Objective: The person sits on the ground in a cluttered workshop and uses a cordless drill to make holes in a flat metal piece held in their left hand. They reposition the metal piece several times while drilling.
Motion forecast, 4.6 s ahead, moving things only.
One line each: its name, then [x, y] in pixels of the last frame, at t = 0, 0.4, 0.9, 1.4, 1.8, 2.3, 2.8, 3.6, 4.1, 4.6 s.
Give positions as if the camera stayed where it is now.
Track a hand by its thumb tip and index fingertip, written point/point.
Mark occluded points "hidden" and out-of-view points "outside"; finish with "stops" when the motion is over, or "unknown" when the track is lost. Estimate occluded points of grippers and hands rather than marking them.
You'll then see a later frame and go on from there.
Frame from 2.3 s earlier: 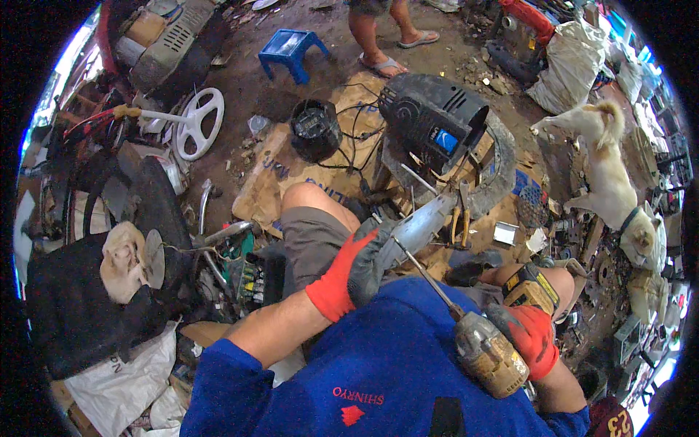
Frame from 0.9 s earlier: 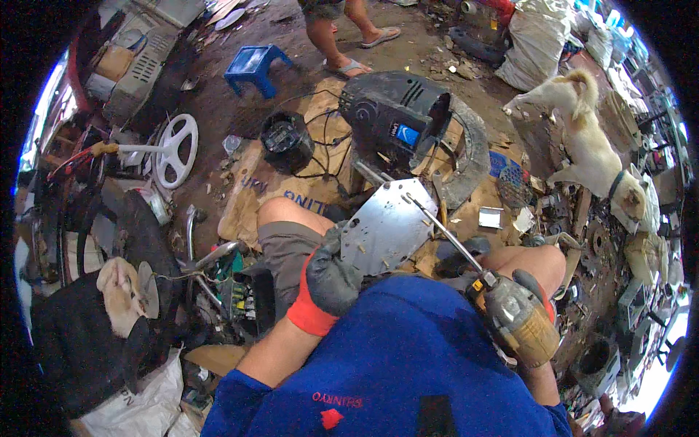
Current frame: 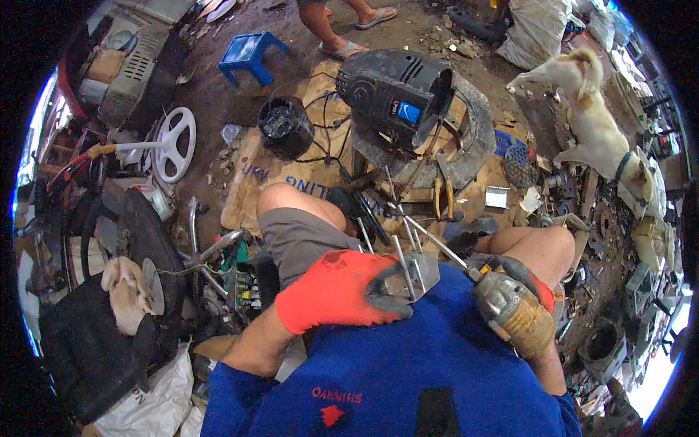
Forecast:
yellow cordless drill: [513, 311] [522, 315] [505, 325] [506, 324] [506, 322] [502, 317] [513, 319] [520, 317] stops
flat metal plate with posts: [408, 277] [385, 240] [377, 238] stops
thin metal standoff rod: hidden hidden [332, 206] [330, 203] [330, 203] [327, 212] [329, 217] [331, 218] [329, 218] [326, 220]
left hand: [395, 314]/[397, 262] [364, 252]/[360, 231] [360, 249]/[360, 217] [357, 245]/[358, 214] [361, 246]/[361, 217] [361, 249]/[355, 222] [367, 253]/[361, 226] [371, 255]/[364, 232] stops
right hand: [524, 288]/[510, 270] [531, 294]/[515, 274] [498, 320]/[497, 282] [498, 320]/[495, 280] [505, 313]/[495, 281] [507, 306]/[489, 277] [529, 290]/[497, 283] [532, 287]/[503, 281] [511, 304]/[499, 287] [526, 297]/[505, 284]

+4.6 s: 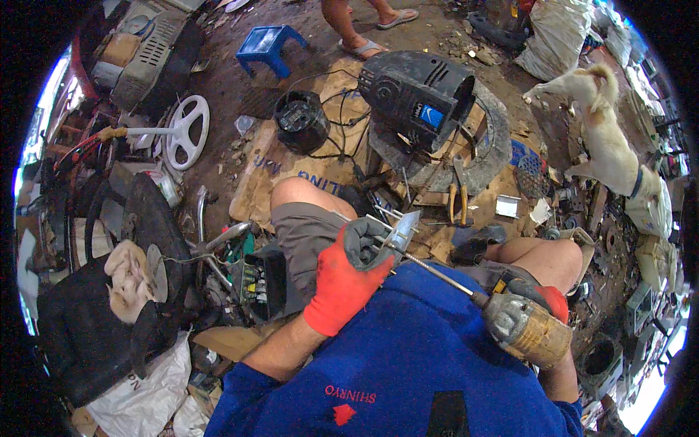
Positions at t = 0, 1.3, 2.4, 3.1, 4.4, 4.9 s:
yellow cordless drill: [526, 329] [532, 331] [532, 327] [535, 291] [520, 295] [534, 281]
flat metal plate with posts: [399, 237] [403, 239] [387, 243] [433, 251] [452, 290] [455, 294]
thin metal standoff rod: [344, 217] [351, 219] [343, 208] [368, 225] [435, 256] [441, 284]
left hand: [391, 259]/[379, 231] [391, 257]/[385, 235] [373, 247]/[368, 216] [394, 283]/[404, 258] [419, 301]/[419, 280] [417, 310]/[423, 292]
right hand: [534, 307]/[514, 292] [546, 299]/[524, 291] [546, 298]/[524, 286] [537, 275]/[537, 240] [509, 290]/[515, 242] [524, 282]/[520, 228]

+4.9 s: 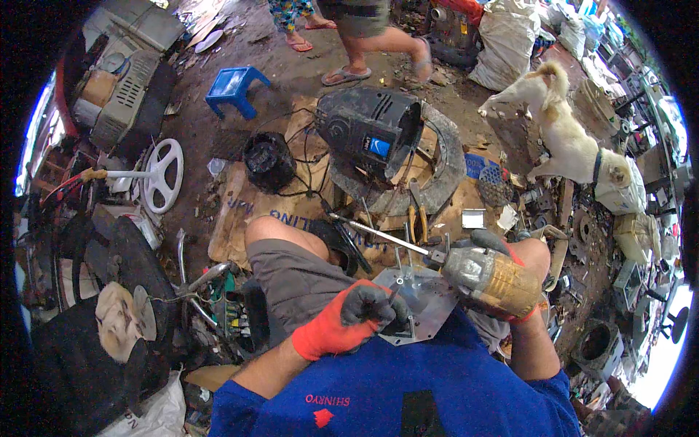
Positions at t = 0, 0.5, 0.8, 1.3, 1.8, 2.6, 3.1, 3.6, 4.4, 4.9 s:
yellow cordless drill: [491, 281] [474, 279] [464, 290] [464, 288] [464, 289] [462, 288] [463, 289] [474, 292] [462, 264] [502, 274]
flat metal plate with posts: [418, 305] [415, 305] [396, 305] [396, 305] [396, 305] [396, 305] [396, 305] [399, 300] [418, 292] [399, 259]
thin metal standoff rod: [393, 294] [400, 293] [389, 248] [376, 203] [377, 210] [353, 180] stops
left hand: [382, 323]/[386, 306] [380, 325]/[387, 307] [298, 276]/[292, 260] [355, 203]/[356, 189] [357, 205]/[362, 194] [340, 189]/[334, 174] [338, 190]/[330, 170] [348, 284]/[342, 252] [389, 309]/[403, 284] [365, 258]/[364, 221]
right hand: [480, 283]/[471, 235] [462, 302]/[452, 242] [457, 310]/[442, 258] [459, 310]/[444, 251] [468, 313]/[450, 251] [463, 311]/[446, 254] [461, 309]/[445, 252] [462, 302]/[454, 252] [456, 294]/[460, 230] [495, 276]/[501, 230]

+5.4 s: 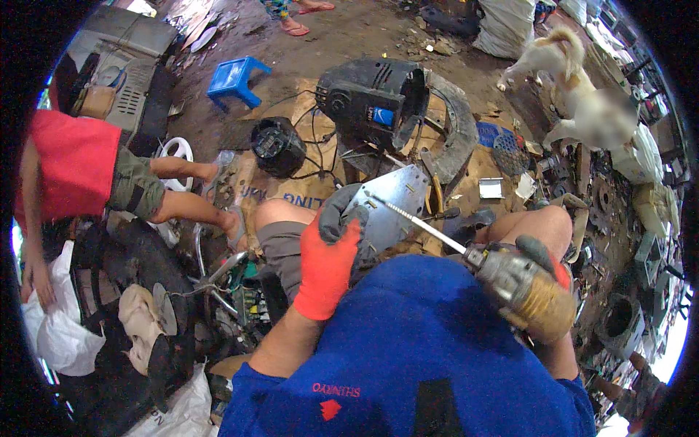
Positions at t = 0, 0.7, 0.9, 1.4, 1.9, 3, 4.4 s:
yellow cordless drill: [524, 292] [515, 301] [512, 303] [507, 303] [508, 304] [497, 323] [523, 301]
left hand: [357, 221]/[351, 196] [364, 218]/[355, 189] [364, 220]/[355, 193] [366, 223]/[360, 193] [371, 219]/[364, 191] [369, 226]/[372, 204] [372, 223]/[366, 198]
right hand: [528, 282]/[514, 247] [518, 284]/[503, 266] [514, 283]/[500, 262] [511, 282]/[500, 257] [503, 288]/[495, 261] [512, 323]/[500, 292] [529, 286]/[508, 241]

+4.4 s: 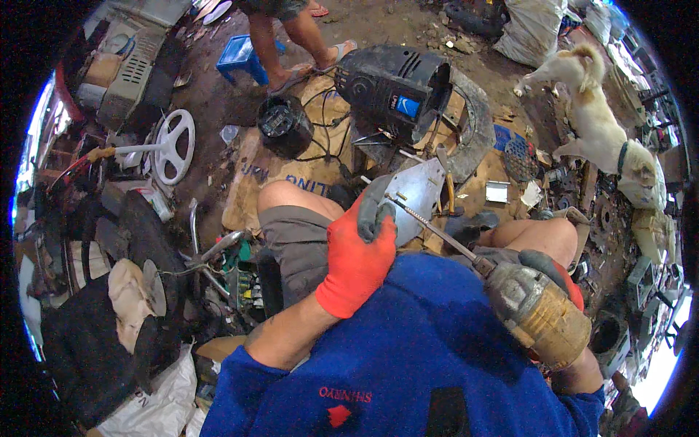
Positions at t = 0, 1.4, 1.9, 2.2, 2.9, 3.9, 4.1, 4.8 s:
yellow cordless drill: [537, 314] [543, 298] [535, 312] [523, 322] [531, 323] [535, 318] [528, 324] [523, 328]
flat metal plate with posts: [413, 200] [419, 169] [421, 172] [420, 180] [424, 174] stops
left hand: [389, 217]/[385, 189] [392, 202]/[385, 165] stops
right hand: [546, 301]/[527, 252] [559, 284]/[537, 242] [532, 311]/[522, 265] [513, 307]/[513, 266] [539, 293]/[528, 268] [531, 298]/[524, 258] [527, 301]/[519, 264] [518, 310]/[515, 277]

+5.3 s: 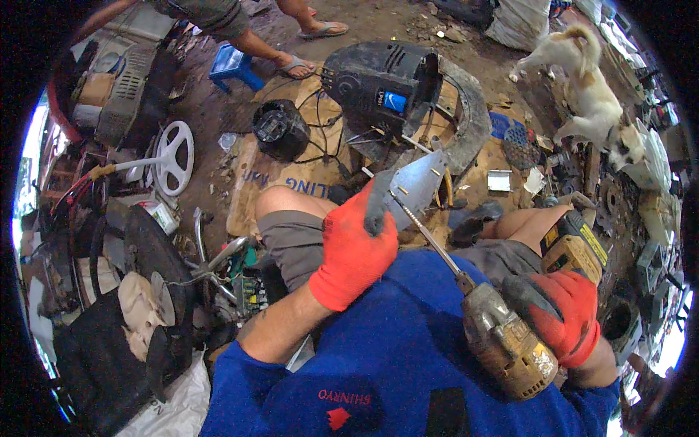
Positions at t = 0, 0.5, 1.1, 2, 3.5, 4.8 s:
yellow cordless drill: [509, 341] [509, 340] [507, 340] [507, 341] [494, 320] [535, 336]
flat metal plate with posts: [414, 189] [414, 191] [414, 195] [418, 204] [417, 207] [401, 174]
left hand: [387, 214]/[385, 177] [387, 214]/[384, 177] [386, 216]/[384, 181] [389, 220]/[388, 187] [388, 215]/[387, 189] [371, 179]/[366, 142]
right hand: [532, 331]/[522, 307] [532, 332]/[521, 304] [527, 334]/[520, 305] [522, 336]/[514, 304] [506, 329]/[505, 274] [527, 346]/[562, 286]

